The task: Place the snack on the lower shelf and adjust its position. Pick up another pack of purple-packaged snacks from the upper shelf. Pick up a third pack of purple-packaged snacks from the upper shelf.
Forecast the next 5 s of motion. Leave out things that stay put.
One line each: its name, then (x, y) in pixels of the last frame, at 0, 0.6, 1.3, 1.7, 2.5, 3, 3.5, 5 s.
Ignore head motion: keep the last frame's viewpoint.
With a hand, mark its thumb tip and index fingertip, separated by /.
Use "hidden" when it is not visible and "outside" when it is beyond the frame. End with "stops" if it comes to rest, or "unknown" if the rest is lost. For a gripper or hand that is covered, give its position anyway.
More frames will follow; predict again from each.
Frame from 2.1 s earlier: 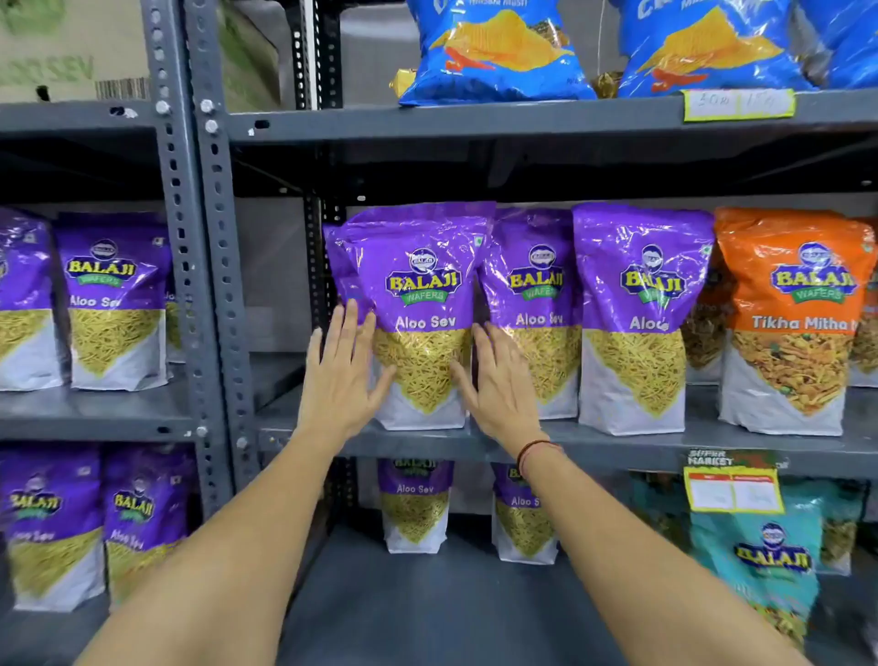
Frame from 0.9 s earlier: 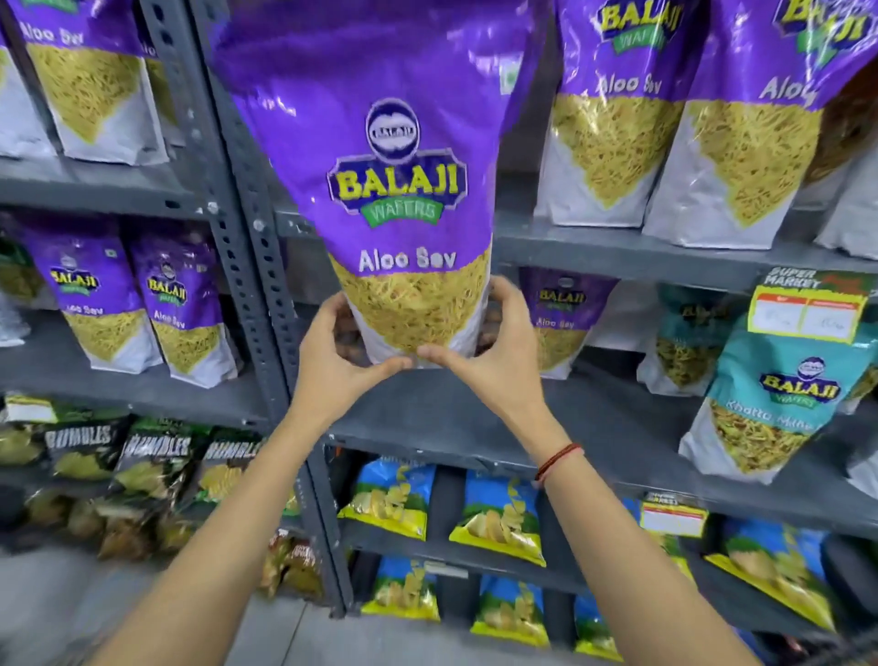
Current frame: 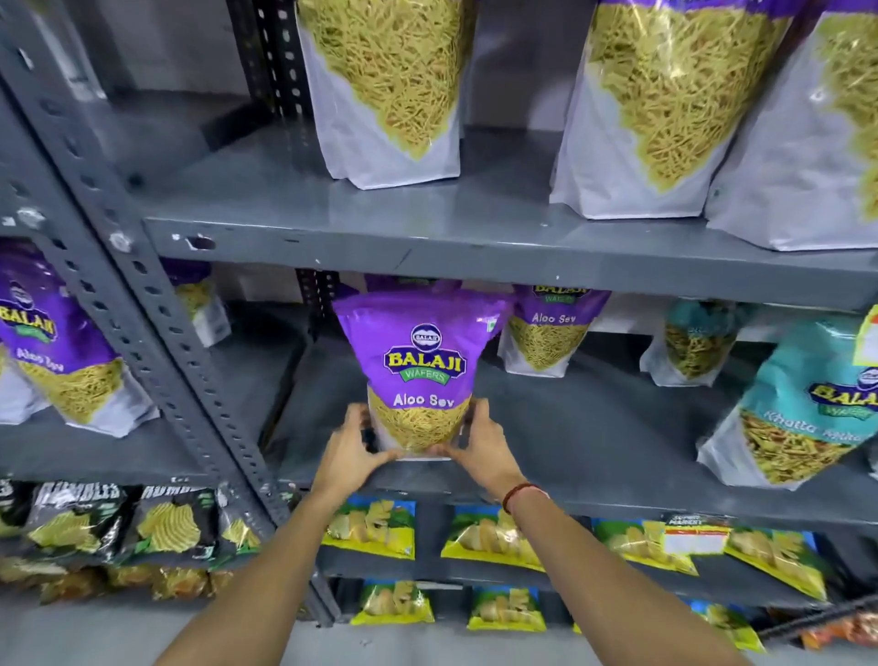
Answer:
purple Aloo Sev snack pack: (816, 110) (816, 110) (816, 110) outside outside (613, 375) (550, 388) (556, 397)
purple Aloo Sev snack pack: (665, 89) (665, 89) (665, 89) (665, 89) (665, 89) (665, 89) (665, 89) outside
left hand: (404, 457)/(373, 421) (425, 440)/(419, 436) (838, 171)/(804, 107) (804, 230)/(751, 115) (699, 402)/(680, 268) (551, 492)/(529, 417) (525, 475)/(499, 426) (610, 219)/(564, 153)
right hand: (427, 449)/(460, 413) (448, 402)/(462, 382) outside outside (806, 420)/outside (588, 500)/(629, 449) (556, 468)/(582, 435) (660, 179)/(686, 119)

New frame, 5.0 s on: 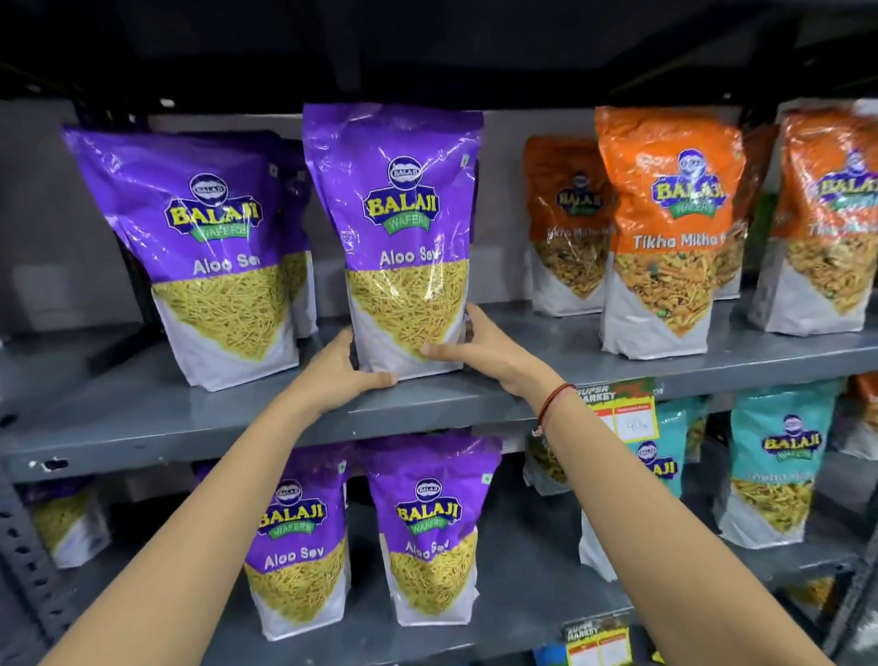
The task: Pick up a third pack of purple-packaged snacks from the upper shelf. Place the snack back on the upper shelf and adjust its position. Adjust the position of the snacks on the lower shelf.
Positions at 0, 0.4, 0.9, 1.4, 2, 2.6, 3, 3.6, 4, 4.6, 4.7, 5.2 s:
purple Aloo Sev snack pack: (402, 243) (441, 241) (449, 241) (450, 240) (466, 251) stops
purple Aloo Sev snack pack: (206, 258) (206, 258) (206, 258) (206, 258) (206, 258) (216, 258) (227, 260) (204, 263) (203, 262) (218, 346) stops
left hand: (400, 380)/(371, 339) (435, 382)/(413, 334) (420, 374)/(423, 333) (429, 381)/(426, 333) (381, 358)/(362, 317) (220, 382)/(203, 338) (212, 390)/(213, 345) (177, 412)/(190, 352) (173, 416)/(190, 350) (219, 622)/(207, 581) (251, 655)/(230, 603) (273, 639)/(258, 587)
right hand: (418, 352)/(441, 308) (461, 366)/(478, 319) (472, 374)/(485, 323) (481, 381)/(490, 327) (479, 331)/(526, 288) (228, 351)/(297, 314) (230, 369)/(280, 338) (245, 389)/(284, 348) (240, 402)/(283, 347) (307, 555)/(327, 531) (315, 594)/(350, 556) (301, 632)/(343, 569)

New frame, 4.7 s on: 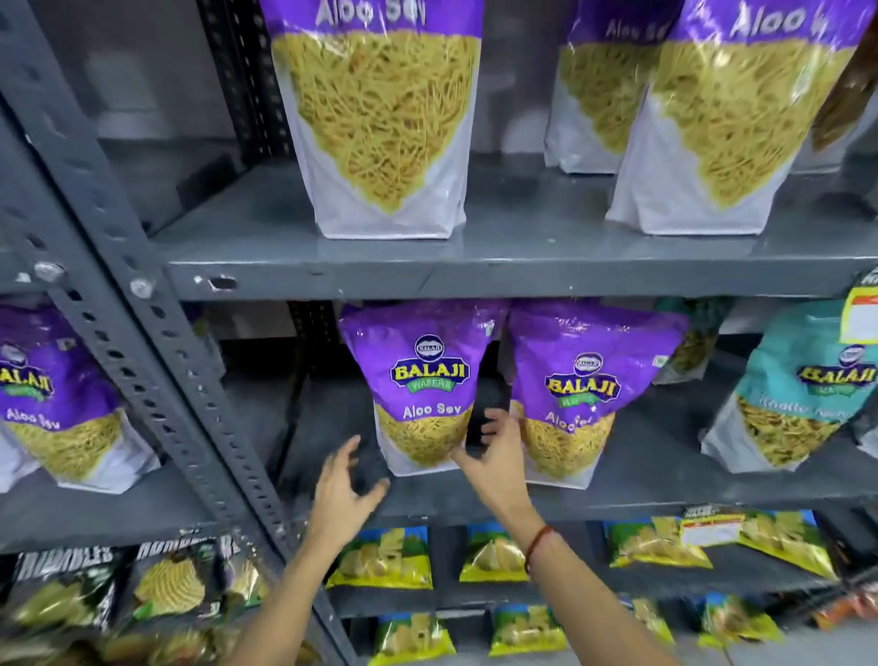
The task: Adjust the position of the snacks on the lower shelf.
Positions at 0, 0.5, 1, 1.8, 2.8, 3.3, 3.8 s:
purple Aloo Sev snack pack: (424, 389) (424, 387) (413, 397) (400, 396) stops
purple Aloo Sev snack pack: (579, 394) (579, 394) (579, 394) (575, 391) (606, 387) (607, 386) (600, 390)
left hand: (386, 487)/(358, 441) (400, 476)/(377, 430) (393, 486)/(374, 448) (533, 484)/(499, 433) (565, 476)/(539, 439) (558, 475)/(536, 445) (553, 480)/(533, 456)
right hand: (450, 446)/(481, 417) (427, 474)/(457, 425) (423, 482)/(448, 438) (565, 492)/(603, 445) (600, 476)/(609, 430) (600, 479)/(610, 438) (596, 485)/(608, 442)

